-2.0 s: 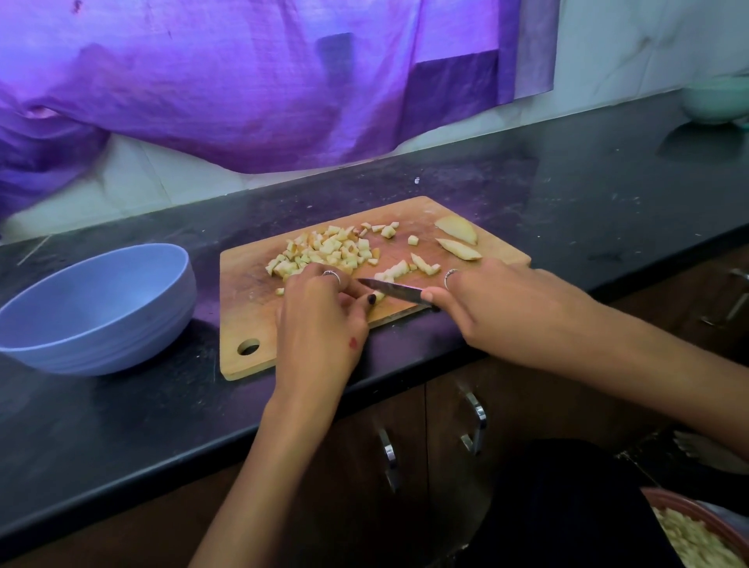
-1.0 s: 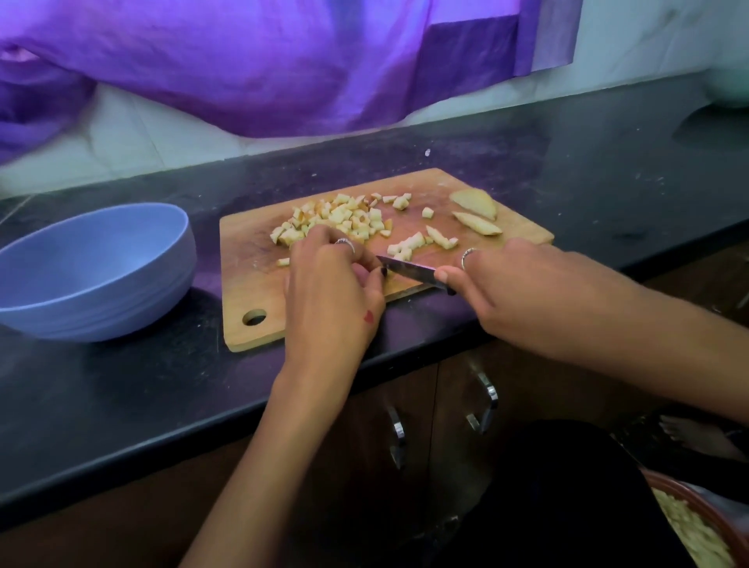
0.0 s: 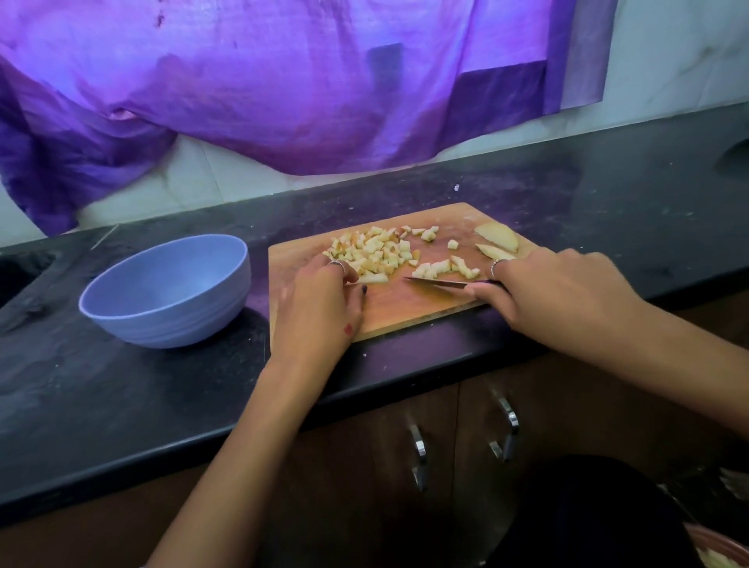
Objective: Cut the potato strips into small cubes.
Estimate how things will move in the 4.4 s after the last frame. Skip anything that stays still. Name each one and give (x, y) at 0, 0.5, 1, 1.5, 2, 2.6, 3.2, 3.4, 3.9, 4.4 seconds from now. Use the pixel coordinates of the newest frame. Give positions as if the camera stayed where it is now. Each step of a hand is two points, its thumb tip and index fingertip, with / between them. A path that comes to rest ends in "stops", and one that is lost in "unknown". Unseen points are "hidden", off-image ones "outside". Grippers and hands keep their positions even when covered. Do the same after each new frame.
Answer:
small knife with black handle: (463, 285) (464, 279) (426, 300) (412, 289) (393, 298) (391, 295) (403, 297) (394, 298) (405, 301) (399, 298)
thin potato strip: (372, 279) (376, 282) (373, 301) (372, 300) (372, 302) hidden hidden hidden hidden hidden
left hand: (360, 281)/(355, 272) (361, 285)/(364, 281) (360, 306)/(368, 296) (363, 298)/(368, 291) (363, 298)/(369, 294) (351, 311)/(348, 313) (354, 307)/(354, 323) (358, 306)/(358, 319) (349, 306)/(347, 314) (349, 313)/(349, 319)
right hand: (456, 277)/(487, 282) (469, 269)/(496, 285) (423, 291)/(459, 317) (407, 277)/(443, 294) (382, 287)/(425, 310) (389, 286)/(430, 313) (402, 285)/(444, 313) (389, 286)/(430, 317) (403, 293)/(444, 319) (394, 290)/(432, 305)

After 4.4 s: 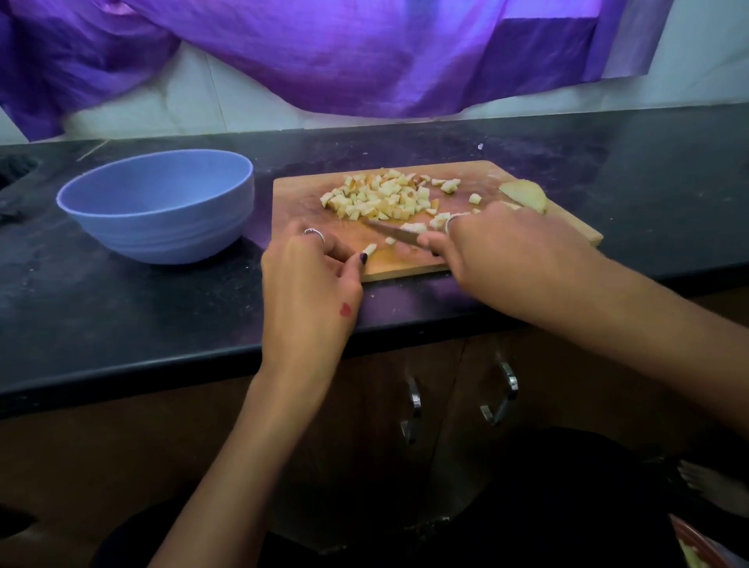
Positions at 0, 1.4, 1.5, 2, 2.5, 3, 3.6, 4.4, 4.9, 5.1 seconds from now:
small knife with black handle: (418, 239) (411, 218) (446, 197) (427, 208) (578, 242) (500, 171) (487, 180) (503, 156) (554, 140) (577, 129)
narrow potato slice: (513, 206) (513, 206) (513, 206) (513, 206) (513, 206) (513, 206) (513, 206) (513, 206) (526, 225) (490, 229)
left hand: (359, 250)/(360, 255) (354, 224)/(342, 222) (352, 210)/(340, 207) (343, 196)/(342, 171) (360, 216)/(351, 209) (364, 214)/(362, 200) (355, 210)/(355, 185) (422, 170)/(423, 148) (501, 220)/(535, 220) (516, 198)/(532, 198)
right hand: (414, 229)/(452, 251) (404, 222)/(417, 211) (448, 197)/(449, 194) (434, 201)/(439, 207) (580, 244)/(560, 225) (495, 180)/(492, 172) (498, 179)/(477, 166) (513, 139)/(509, 153) (571, 121)/(568, 145) (598, 111)/(589, 132)

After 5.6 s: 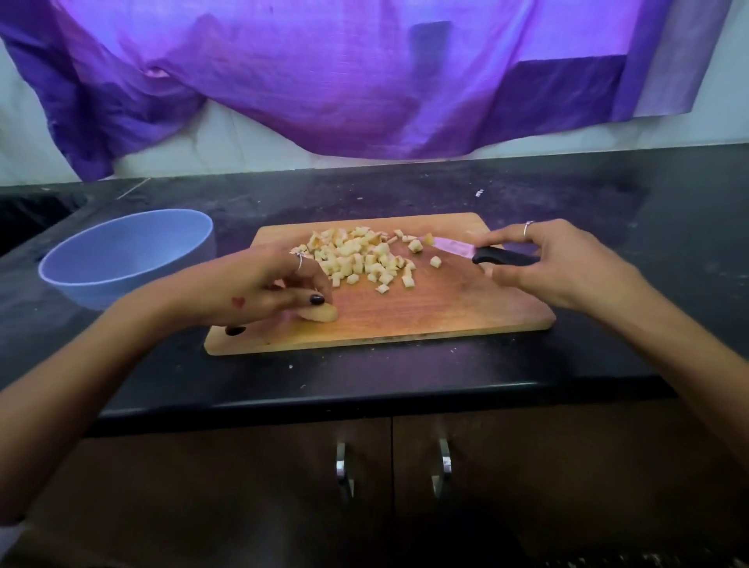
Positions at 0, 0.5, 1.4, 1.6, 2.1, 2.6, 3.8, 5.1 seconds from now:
small knife with black handle: (476, 253) (489, 248) (349, 298) (338, 303) (333, 304) (330, 308) (338, 311) (341, 310)
left hand: (317, 299)/(332, 307) (303, 288)/(306, 291) (310, 303)/(294, 289) (298, 318)/(297, 307) (299, 323)/(301, 311) (299, 326)/(303, 319) (324, 342)/(314, 275) (336, 336)/(316, 274)
right hand: (480, 265)/(466, 234) (494, 252)/(491, 221) (354, 298)/(350, 301) (341, 299)/(353, 328) (328, 297)/(309, 285) (330, 299)/(302, 284) (336, 308)/(301, 282) (329, 315)/(362, 320)

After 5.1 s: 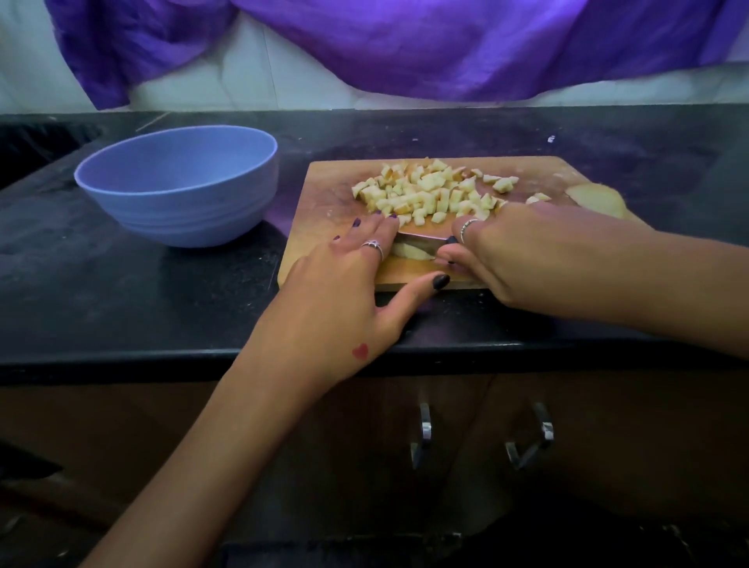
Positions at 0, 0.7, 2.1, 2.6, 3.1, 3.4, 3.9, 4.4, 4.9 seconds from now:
small knife with black handle: (445, 246) (517, 260) (463, 246) (425, 256) (448, 260) (431, 260) (463, 271) (417, 268) (426, 274)
narrow potato slice: (408, 249) (412, 251) (397, 241) (392, 251) (383, 253) (385, 253) (385, 253) (379, 261) (374, 261)
left hand: (448, 273)/(408, 203) (426, 266)/(403, 226) (386, 240)/(383, 258) (384, 244)/(384, 252) (374, 243)/(368, 238) (374, 245)/(374, 259) (368, 246)/(368, 262) (362, 252)/(360, 256) (358, 254)/(355, 255)
right hand: (432, 250)/(467, 260) (511, 271)/(540, 291) (465, 241)/(415, 194) (429, 245)/(395, 226) (450, 255)/(403, 215) (433, 253)/(386, 221) (463, 261)/(414, 225) (422, 267)/(381, 237) (428, 266)/(383, 220)

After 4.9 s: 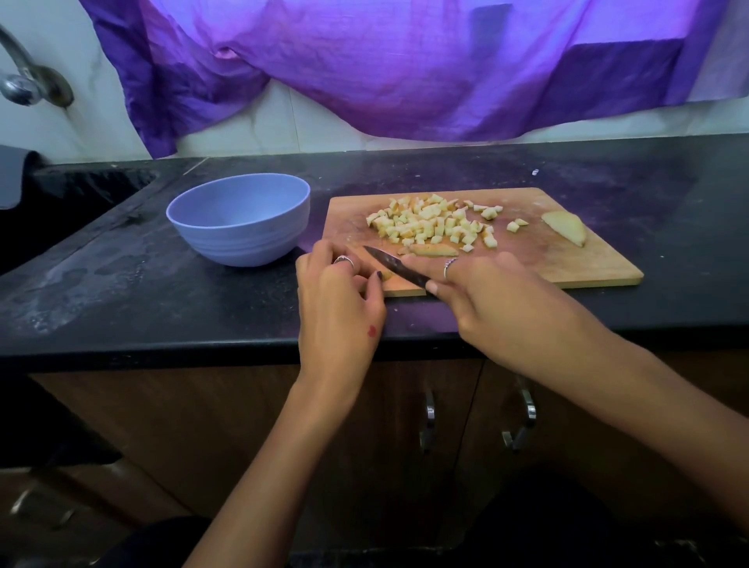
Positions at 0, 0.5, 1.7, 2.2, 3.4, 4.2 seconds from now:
small knife with black handle: (424, 281) (416, 280) (529, 241) (569, 250) (523, 274) (518, 273)
narrow potato slice: (385, 274) hidden (445, 249) (473, 258) (464, 260) (468, 263)
left hand: (373, 269)/(370, 270) (371, 269)/(371, 273) (443, 239)/(434, 235) (480, 250)/(465, 251) (459, 258)/(450, 262) (468, 251)/(461, 254)
right hand: (424, 275)/(391, 243) (418, 278)/(403, 276) (541, 244)/(511, 212) (574, 259)/(543, 224) (531, 271)/(500, 251) (530, 270)/(505, 256)

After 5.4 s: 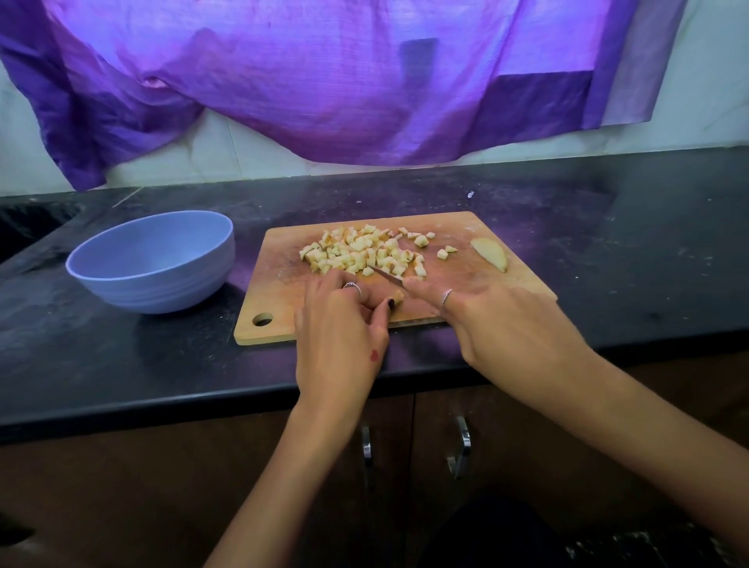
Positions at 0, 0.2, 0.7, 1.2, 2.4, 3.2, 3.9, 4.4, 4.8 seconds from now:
small knife with black handle: (412, 289) (428, 312) (415, 301) (424, 313) (421, 310) (478, 299) (396, 273) (395, 253) (464, 254)
left hand: (386, 295)/(380, 302) (384, 298)/(384, 300) (385, 296)/(381, 304) (380, 315)/(379, 303) (392, 331)/(377, 317) (331, 266)/(335, 252) (258, 228)/(282, 257) (286, 261)/(303, 281) (314, 275)/(321, 289)
right hand: (438, 305)/(397, 258) (430, 311)/(415, 303) (423, 302)/(390, 262) (430, 310)/(425, 312) (419, 308)/(402, 295) (500, 296)/(470, 284) (395, 270)/(398, 256) (401, 241)/(397, 233) (473, 247)/(468, 238)

